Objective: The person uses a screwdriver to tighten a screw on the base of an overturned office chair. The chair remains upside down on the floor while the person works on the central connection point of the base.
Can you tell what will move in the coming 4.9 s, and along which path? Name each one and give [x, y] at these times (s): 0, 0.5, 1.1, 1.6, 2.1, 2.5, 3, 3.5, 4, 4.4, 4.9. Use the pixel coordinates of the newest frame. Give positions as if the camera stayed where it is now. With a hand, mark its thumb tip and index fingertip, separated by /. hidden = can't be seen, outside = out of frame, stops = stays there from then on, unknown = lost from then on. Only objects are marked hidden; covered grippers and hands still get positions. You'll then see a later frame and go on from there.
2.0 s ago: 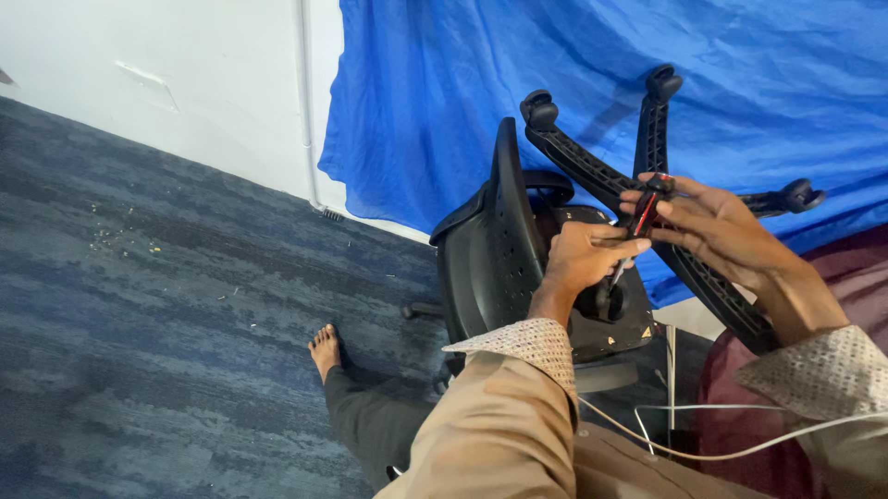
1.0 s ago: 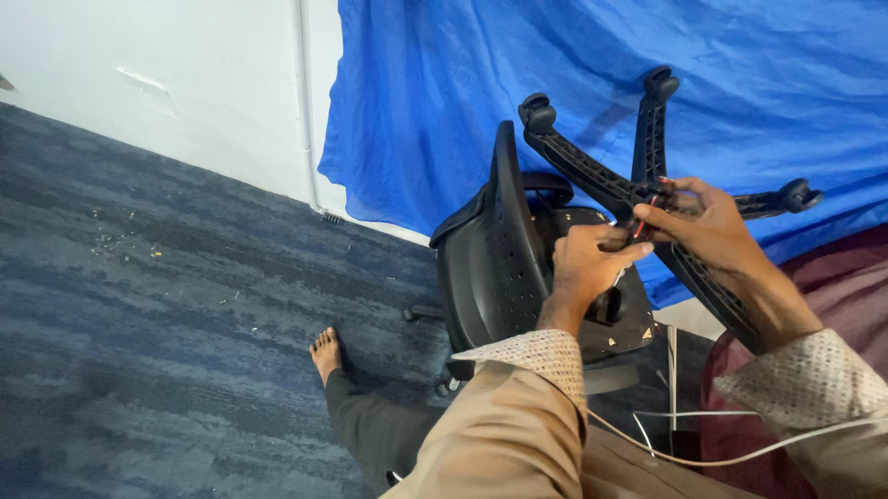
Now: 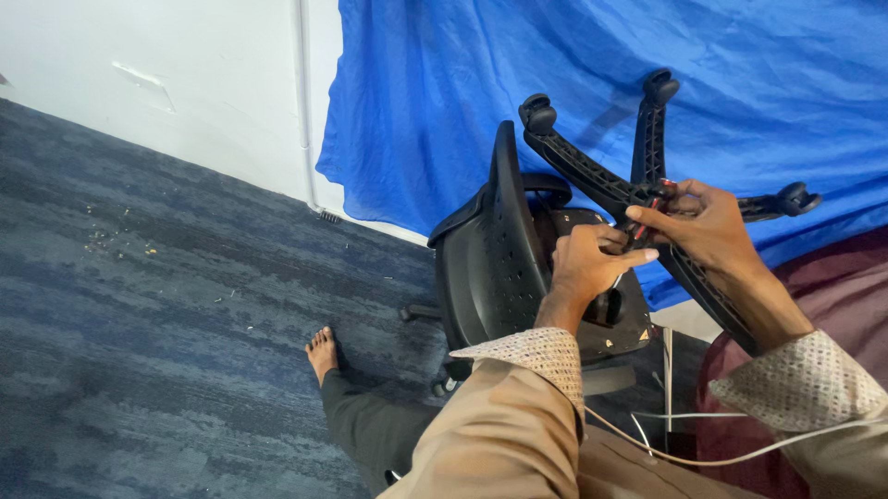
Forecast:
right hand: [643, 208]/[651, 193] [641, 206]/[652, 192] [643, 203]/[653, 184] [651, 206]/[650, 182] [646, 208]/[654, 193] [646, 209]/[643, 190] [655, 208]/[643, 186] [655, 208]/[640, 181] [657, 201]/[640, 180] [646, 196]/[641, 172] [645, 199]/[671, 194]

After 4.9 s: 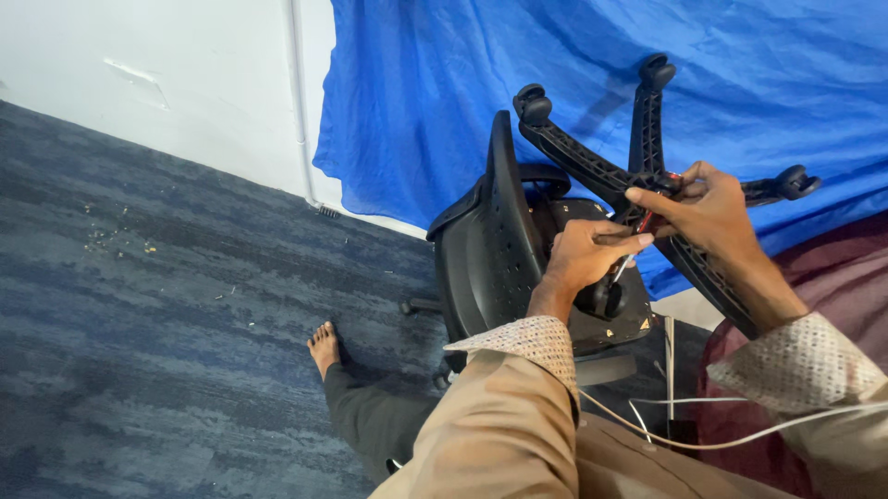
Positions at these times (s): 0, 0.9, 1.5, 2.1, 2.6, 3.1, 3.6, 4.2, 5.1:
red and black screwdriver: [644, 225] [635, 289] [621, 294] [612, 290] [620, 300] [625, 297] stops
left hand: [647, 244]/[634, 238] [601, 253]/[572, 229] [582, 245]/[580, 227] [583, 241]/[565, 225] [612, 269]/[622, 270] [622, 273]/[610, 279] [635, 279]/[612, 292] [580, 265]/[565, 234] [581, 240]/[546, 253]
right hand: [642, 194]/[668, 188] [642, 300]/[643, 309] [629, 320]/[635, 292] [616, 317]/[622, 285] [629, 292]/[628, 323] [620, 314]/[630, 309] [631, 325]/[647, 300] [644, 305]/[646, 301] [637, 285]/[613, 316]

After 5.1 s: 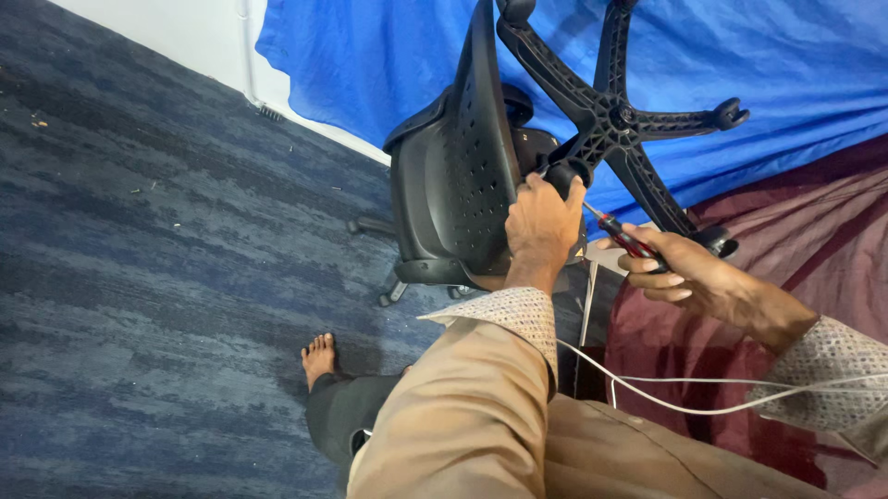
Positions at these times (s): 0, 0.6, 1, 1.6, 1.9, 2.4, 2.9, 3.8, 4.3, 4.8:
left hand: [580, 177]/[539, 189] [576, 187]/[552, 186] [581, 195]/[560, 177] [579, 196]/[557, 179] [573, 175]/[542, 185] [584, 191]/[579, 177] [578, 209]/[590, 190] [588, 217]/[587, 195] [590, 215]/[589, 193] [585, 211]/[599, 168]
right hand: [630, 228]/[600, 256] [624, 228]/[600, 253] [626, 228]/[601, 250] [627, 231]/[601, 256] [627, 230]/[602, 258] [623, 244]/[623, 230] [634, 238]/[620, 258] [635, 244]/[612, 253] [619, 251]/[626, 230] [615, 251]/[621, 224]

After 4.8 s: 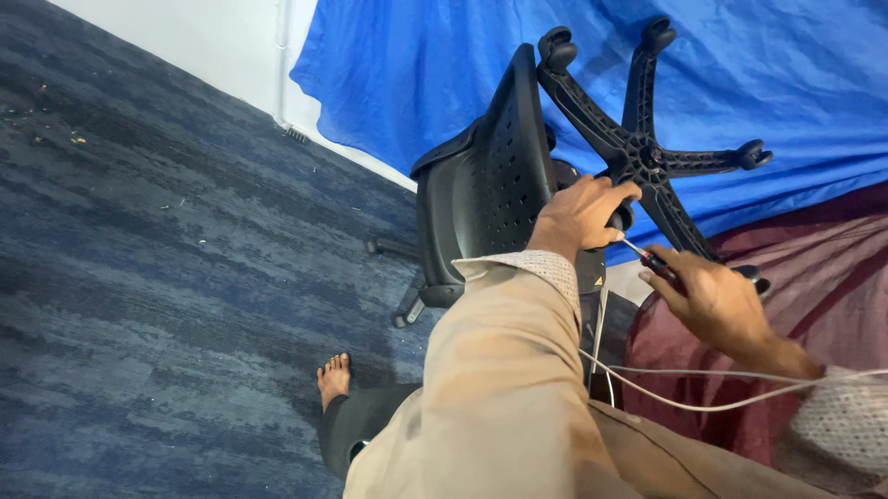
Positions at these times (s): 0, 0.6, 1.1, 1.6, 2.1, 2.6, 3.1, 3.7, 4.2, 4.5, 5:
left hand: [617, 238]/[632, 197] [623, 245]/[628, 206] [641, 236]/[640, 211] [624, 199]/[628, 203] [632, 202]/[627, 201] [636, 212]/[627, 205] [633, 219]/[619, 198] [622, 236]/[600, 255] [649, 240]/[638, 245] [658, 246]/[653, 242] [660, 250]/[625, 256]
right hand: [650, 278]/[655, 252] [659, 285]/[665, 259] [655, 281]/[652, 265] [660, 265]/[634, 286] [657, 270]/[637, 286] [651, 277]/[639, 284] [657, 280]/[659, 262] [657, 279]/[664, 263] [667, 272]/[675, 309] [659, 273]/[670, 304] [660, 286]/[670, 276]

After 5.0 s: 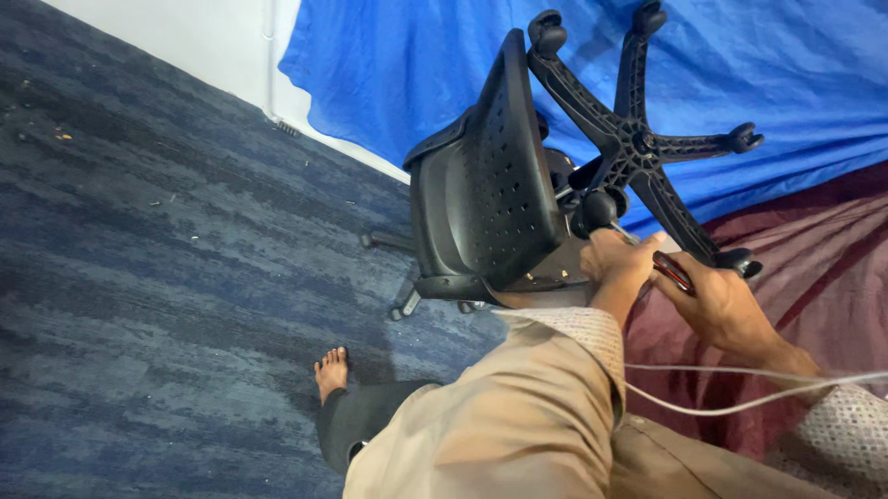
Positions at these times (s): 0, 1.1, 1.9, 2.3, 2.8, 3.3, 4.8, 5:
left hand: [657, 241]/[621, 247] [664, 238]/[634, 249] [659, 241]/[629, 246] [663, 245]/[637, 252] [662, 246]/[641, 247] [662, 245]/[645, 237] [667, 244]/[637, 261] [668, 249]/[641, 243]
right hand: [656, 279]/[667, 268] [667, 267]/[672, 249] [660, 276]/[666, 263] [664, 280]/[670, 258] [680, 260]/[653, 289] [678, 263]/[674, 292] [671, 274]/[672, 277] [670, 269]/[663, 282]

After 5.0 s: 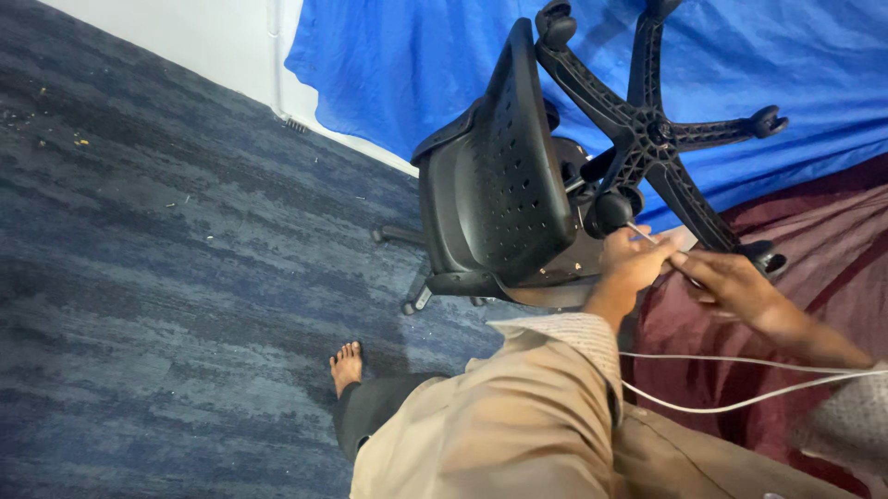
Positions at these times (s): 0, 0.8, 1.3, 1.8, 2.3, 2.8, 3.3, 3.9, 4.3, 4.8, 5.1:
red and black screwdriver: [669, 255] [673, 256] [666, 249] [656, 234] [643, 224] [651, 206] [642, 222] [657, 242] [654, 250] [644, 227] [644, 228]
left hand: [677, 239]/[649, 233] [674, 230]/[658, 237] [674, 230]/[653, 217] [659, 218]/[633, 217] [641, 208]/[602, 218] [656, 188]/[609, 197] [643, 199]/[634, 199] [654, 226]/[637, 233] [670, 224]/[657, 226] [653, 208]/[612, 215] [645, 206]/[637, 210]
right hand: [679, 259]/[673, 274] [692, 253]/[668, 279] [686, 246]/[676, 279] [667, 247]/[655, 253] [648, 247]/[650, 226] [656, 235]/[666, 205] [660, 218]/[642, 246] [673, 234]/[652, 259] [659, 248]/[671, 284] [644, 241]/[655, 229] [656, 221]/[644, 258]

